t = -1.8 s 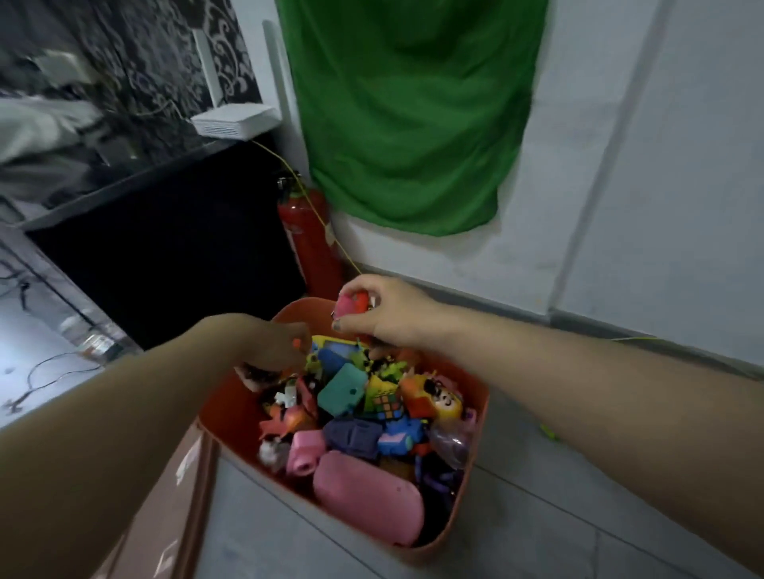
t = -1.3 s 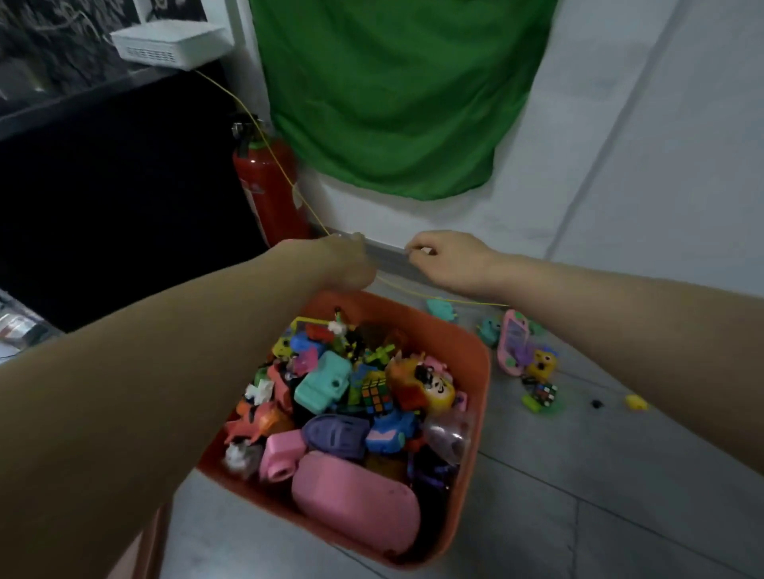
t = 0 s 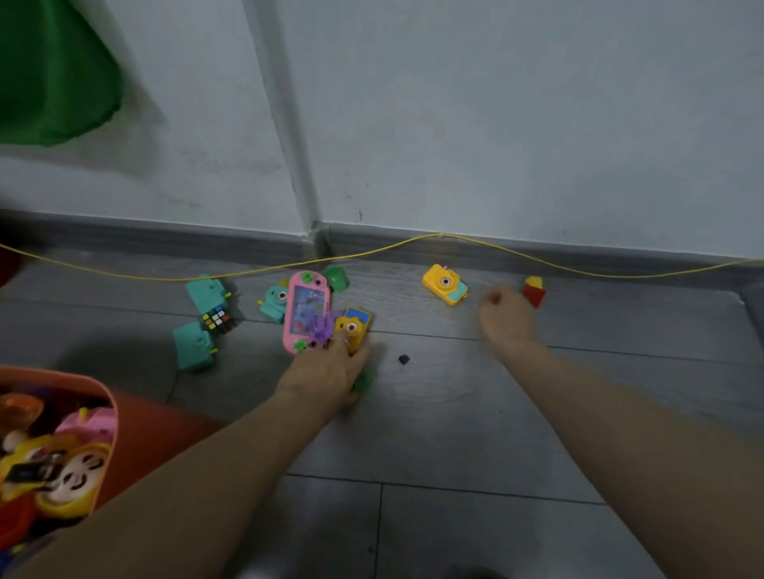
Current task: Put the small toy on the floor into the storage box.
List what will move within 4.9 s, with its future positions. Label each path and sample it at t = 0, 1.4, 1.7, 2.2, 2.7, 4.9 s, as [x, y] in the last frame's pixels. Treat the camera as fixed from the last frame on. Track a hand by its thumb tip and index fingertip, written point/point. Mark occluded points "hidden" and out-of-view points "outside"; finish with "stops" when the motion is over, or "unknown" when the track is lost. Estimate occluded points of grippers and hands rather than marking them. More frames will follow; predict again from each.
yellow and teal toy camera: [444, 284] [444, 284] [444, 284] [444, 284] [442, 279] outside
small yellow block: hidden [427, 333] [406, 354] [420, 356] [453, 275] outside
red and yellow block: [534, 291] hidden hidden [412, 341] hidden hidden
left hand: [358, 382]/[366, 336] [334, 364]/[326, 348] [319, 383]/[313, 358] [350, 378]/[341, 368] [366, 387]/[364, 349] unknown
right hand: [491, 298]/[486, 298] [404, 326]/[414, 344] [396, 349]/[403, 347] [391, 331]/[391, 332] [441, 280]/[450, 266] outside

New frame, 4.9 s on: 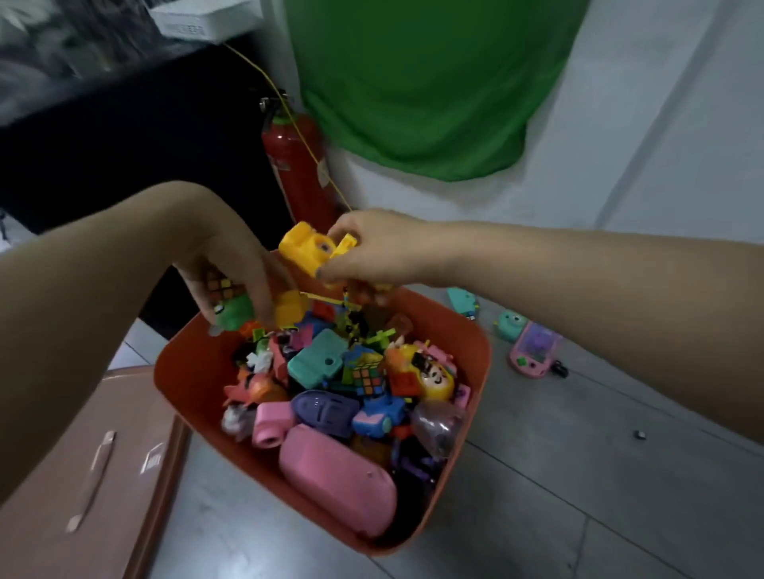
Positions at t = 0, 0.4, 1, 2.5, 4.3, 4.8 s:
yellow and teal toy camera: [308, 248] [332, 294] stops
pink toy game console: [536, 347] [536, 347] [536, 347] [539, 333] [439, 282] hidden
teal and yellow toy camera: [511, 324] [511, 324] [511, 324] [511, 324] [526, 317] [334, 292]
small yellow block: [345, 245] [362, 330] hidden hidden hidden hidden
small black toy: [559, 369] [559, 369] [559, 369] hidden [458, 270] hidden
right hand: [317, 273]/[325, 243] [392, 257]/[390, 256] [576, 374]/[585, 353] [561, 323]/[559, 313] [510, 301]/[529, 306] [294, 252]/[320, 277]

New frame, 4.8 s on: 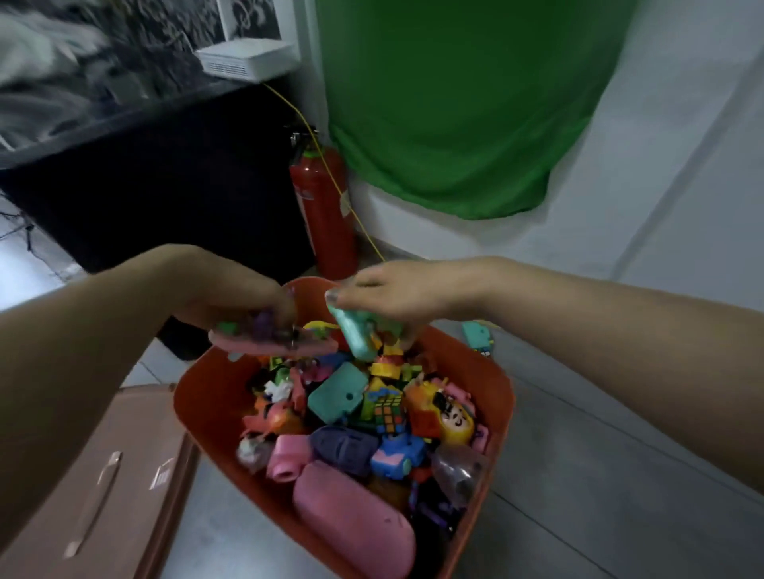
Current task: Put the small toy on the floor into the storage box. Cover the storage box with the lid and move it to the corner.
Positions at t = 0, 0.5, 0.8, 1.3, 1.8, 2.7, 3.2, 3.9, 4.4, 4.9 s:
teal and yellow toy camera: [358, 328] [359, 367] stops
teal toy camera: [477, 335] [477, 335] [477, 335] [477, 335] [490, 326] [323, 290] [326, 344] stops
teal toy camera: [462, 362] [462, 362] [462, 362] [463, 367] [412, 345] [278, 289] [280, 354] stops
mini puzzle cube: [480, 356] [480, 356] [480, 356] [480, 356] [499, 358] [317, 307] hidden hidden hidden hidden
right hand: [325, 289]/[346, 312] [440, 275]/[456, 289] [510, 348]/[495, 331] [497, 379]/[459, 323] [499, 356]/[485, 339] [289, 318]/[306, 293] [312, 324]/[338, 318] [312, 321]/[337, 318] [125, 291]/[129, 294] [170, 428]/[192, 455]

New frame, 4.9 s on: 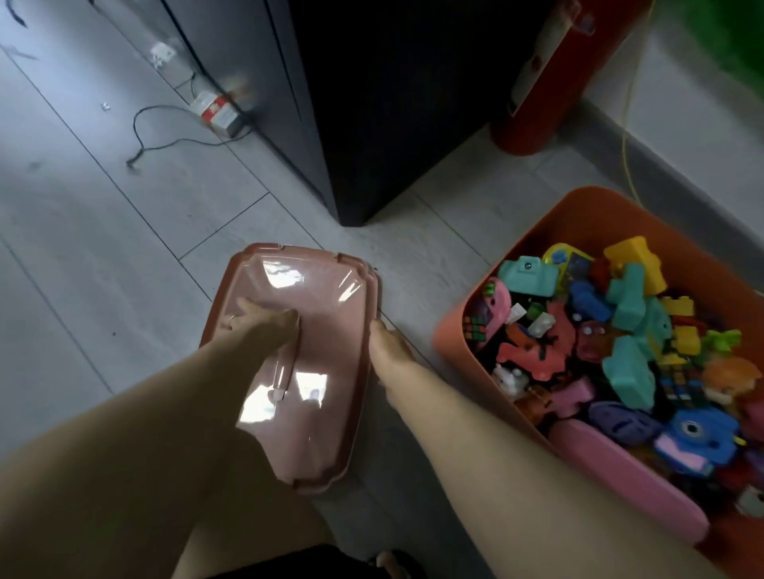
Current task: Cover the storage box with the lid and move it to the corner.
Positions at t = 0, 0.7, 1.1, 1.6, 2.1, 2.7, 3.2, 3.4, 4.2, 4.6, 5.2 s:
pink box lid: [290, 362] [280, 364] [288, 353] hidden hidden hidden hidden hidden outside outside outside
left hand: [289, 308]/[240, 303] [314, 285]/[281, 307] [292, 231]/[288, 289] unknown
right hand: [373, 316]/[373, 335] [347, 301]/[339, 326] [295, 260]/[299, 262] [449, 132]/[451, 126] outside outside outside outside outside outside outside

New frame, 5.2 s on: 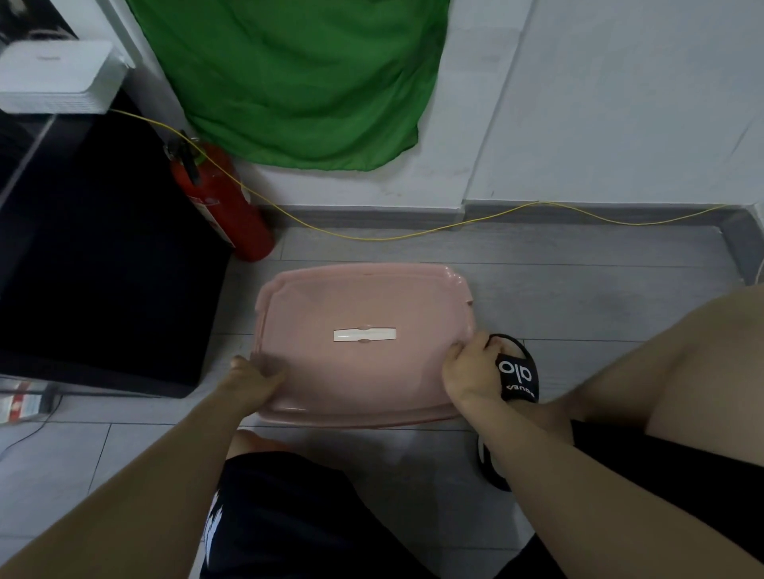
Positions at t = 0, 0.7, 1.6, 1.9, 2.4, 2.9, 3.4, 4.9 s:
pink box lid: [365, 341] [367, 347] [367, 349] [366, 347] [414, 201] outside outside outside
left hand: [285, 371]/[239, 368] [292, 386]/[250, 375] [310, 322]/[252, 335] [318, 319]/[260, 330] [331, 135]/[245, 189] unknown
right hand: [461, 341]/[474, 344] [457, 353]/[479, 359] [468, 315]/[468, 338] [467, 308]/[467, 334] [590, 117]/[568, 187] unknown

